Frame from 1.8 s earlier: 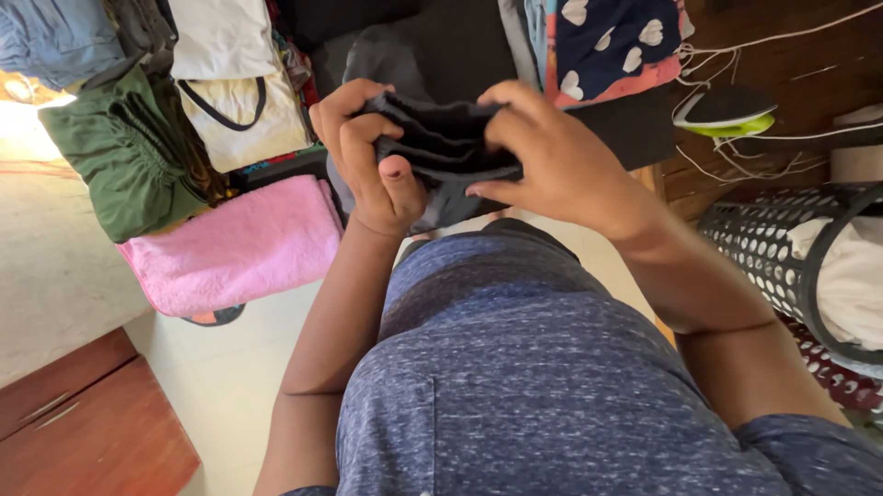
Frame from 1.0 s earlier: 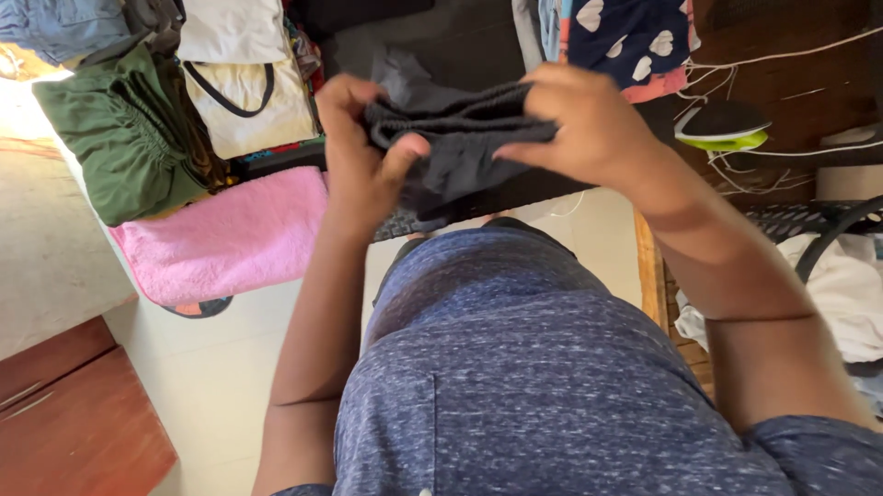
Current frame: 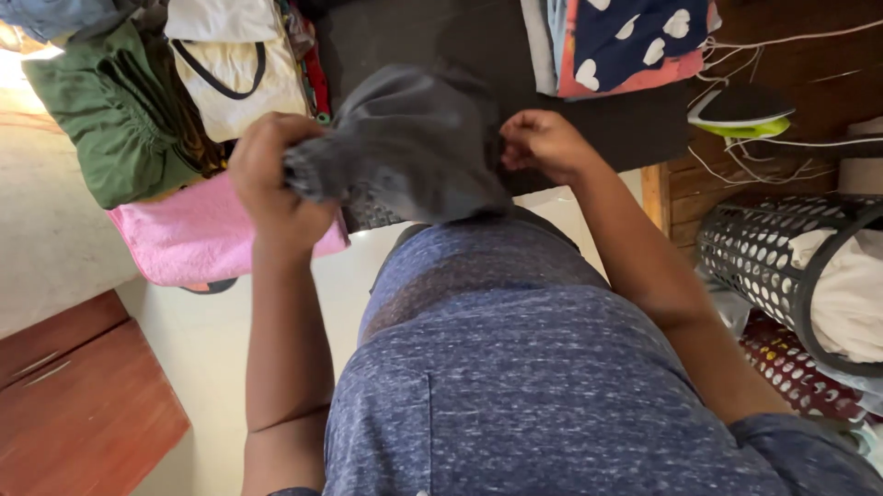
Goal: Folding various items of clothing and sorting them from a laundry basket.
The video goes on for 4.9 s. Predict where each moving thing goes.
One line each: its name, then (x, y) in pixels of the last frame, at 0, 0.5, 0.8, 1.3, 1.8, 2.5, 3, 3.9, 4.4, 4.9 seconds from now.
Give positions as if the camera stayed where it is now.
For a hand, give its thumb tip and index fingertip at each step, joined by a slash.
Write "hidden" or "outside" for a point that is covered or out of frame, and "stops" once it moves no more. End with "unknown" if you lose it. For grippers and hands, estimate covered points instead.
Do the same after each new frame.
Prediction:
dark grey cargo shorts: (414, 145) (395, 127) (407, 150) (394, 159) (394, 153) (355, 100) (403, 147) (409, 147) (396, 143) (396, 154)
left hand: (337, 163)/(316, 140) (335, 183)/(320, 161) (328, 195)/(318, 174) (318, 200)/(310, 175) (284, 207)/(270, 182) (235, 153)/(227, 150) (308, 219)/(310, 210) (346, 147)/(330, 125) (337, 133)/(319, 134) (396, 183)/(376, 124)
right hand: (506, 137)/(502, 140) (440, 118)/(399, 104) (462, 151)/(447, 162) (459, 132)/(439, 135) (502, 133)/(484, 78) (529, 114)/(538, 111) (516, 149)/(526, 153) (466, 78)/(494, 34) (464, 56)/(490, 38) (417, 143)/(410, 96)

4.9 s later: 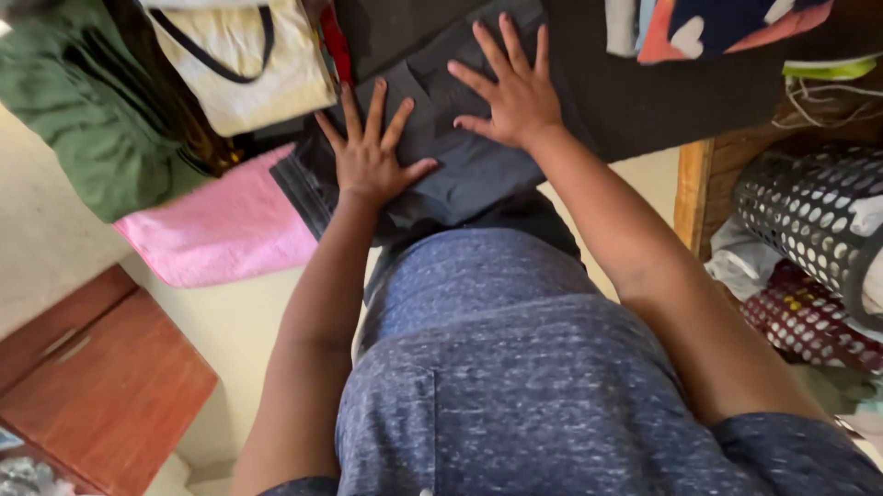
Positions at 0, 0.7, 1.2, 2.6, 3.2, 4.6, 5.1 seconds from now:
dark grey cargo shorts: (435, 138) (430, 146) (416, 142) (399, 132) (414, 115) (480, 84) (476, 76)
left hand: (436, 172)/(410, 102) (461, 215)/(467, 198) (447, 178)/(434, 177) (302, 201)/(280, 196) (356, 192)/(320, 154) (440, 87)/(441, 48) (449, 81)/(443, 41)
right hand: (459, 123)/(450, 64) (572, 177)/(555, 156) (549, 103)/(533, 93) (424, 184)/(381, 137) (421, 174)/(383, 130) (540, 125)/(535, 93) (514, 103)/(493, 59)

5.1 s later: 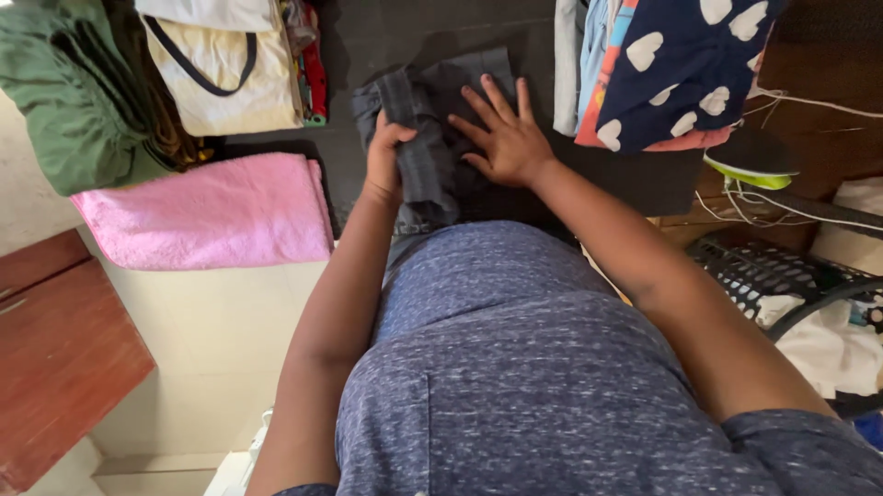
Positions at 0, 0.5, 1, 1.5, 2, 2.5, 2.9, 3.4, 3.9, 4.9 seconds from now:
dark grey cargo shorts: (435, 131) (449, 123) (447, 106) (449, 119) (432, 178) (730, 91) outside outside outside outside
left hand: (408, 132)/(410, 96) (496, 106)/(453, 65) (440, 145)/(442, 107) (432, 147)/(410, 107) (369, 179)/(400, 145) (667, 165)/(613, 81) (826, 43)/outside outside outside (654, 293)/(645, 282)
right hand: (465, 160)/(453, 120) (477, 139)/(464, 99) (463, 155)/(453, 116) (483, 117)/(519, 60) (487, 178)/(488, 139) (866, 164)/(789, 92) outside/(868, 3) outside outside (676, 304)/(673, 293)

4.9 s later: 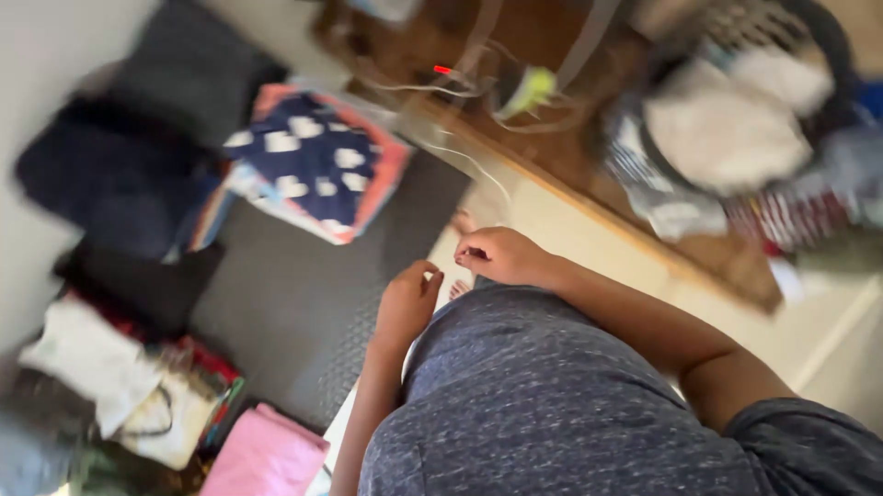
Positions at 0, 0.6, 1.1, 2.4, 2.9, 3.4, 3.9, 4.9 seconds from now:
large white cloth: (731, 121) (731, 121) (731, 121) (765, 93) (835, 167) outside outside outside
black shorts with white pocket lining: hidden hidden hidden (626, 117) (626, 117) (626, 117) (639, 136) (664, 152)
left hand: (441, 275)/(438, 272) (601, 306)/(588, 290) (745, 187)/(746, 147) (842, 104)/(820, 120) outside outside (725, 155)/(715, 129) (747, 128)/(747, 151)
right hand: (463, 263)/(462, 257) (660, 314)/(656, 300) (809, 215)/(808, 201) (815, 149)/(862, 104) outside outside (859, 197)/(878, 190) (802, 138)/(791, 113)

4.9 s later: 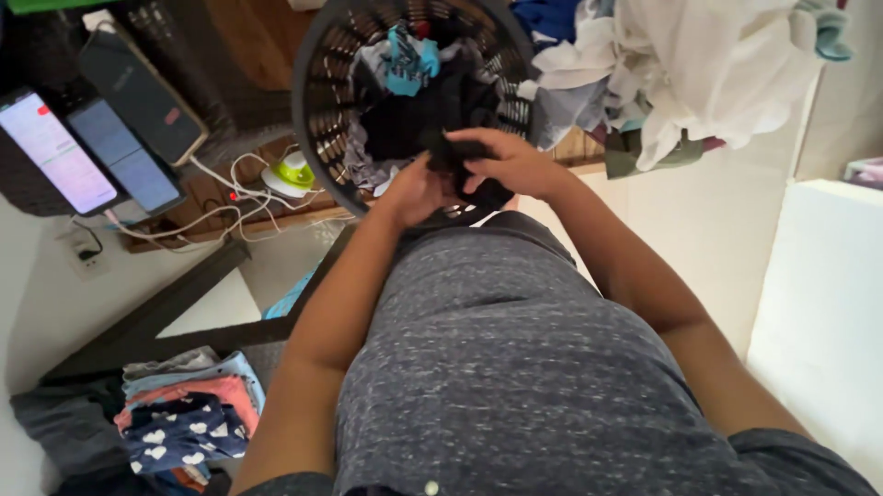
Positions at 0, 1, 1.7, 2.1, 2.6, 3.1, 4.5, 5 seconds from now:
black shorts with white pocket lining: (441, 138) (466, 130) (438, 118) (435, 180) (371, 303) (326, 424) (281, 449) (274, 446)
left hand: (440, 158)/(467, 159) (441, 158)/(427, 123) (409, 162)/(410, 146) (398, 249)/(419, 217) (346, 418)/(327, 393) outside outside outside
right hand: (470, 169)/(450, 141) (512, 150)/(514, 110) (516, 220)/(508, 118) (493, 243)/(461, 202) (452, 423)/(368, 395) outside outside outside

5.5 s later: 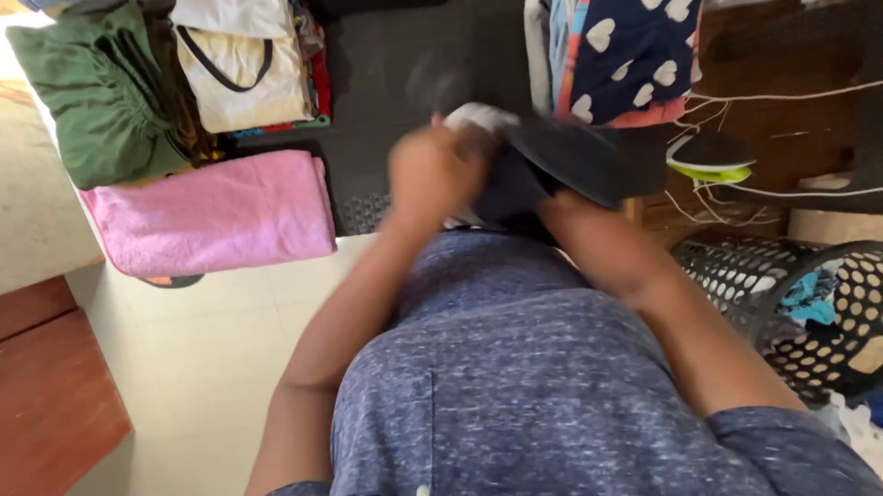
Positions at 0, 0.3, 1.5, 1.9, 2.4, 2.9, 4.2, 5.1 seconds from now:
black shorts with white pocket lining: (517, 158) (457, 149) (436, 171) (441, 149) (510, 158) (461, 144) (523, 172) (488, 114)
left hand: (479, 144)/(474, 142) (366, 106)/(358, 112) (325, 191)/(317, 143) (521, 216)/(506, 156) (548, 250)/(558, 217) (298, 155)/(303, 147) (397, 145)/(405, 145) (340, 120)/(339, 92)
right hand: (464, 191)/(463, 175) (555, 142)/(543, 119) (589, 172)/(605, 155) (465, 167)/(444, 145) (503, 190)/(487, 157) (614, 117)/(631, 94) (614, 196)/(629, 182) (650, 77)/(636, 69)

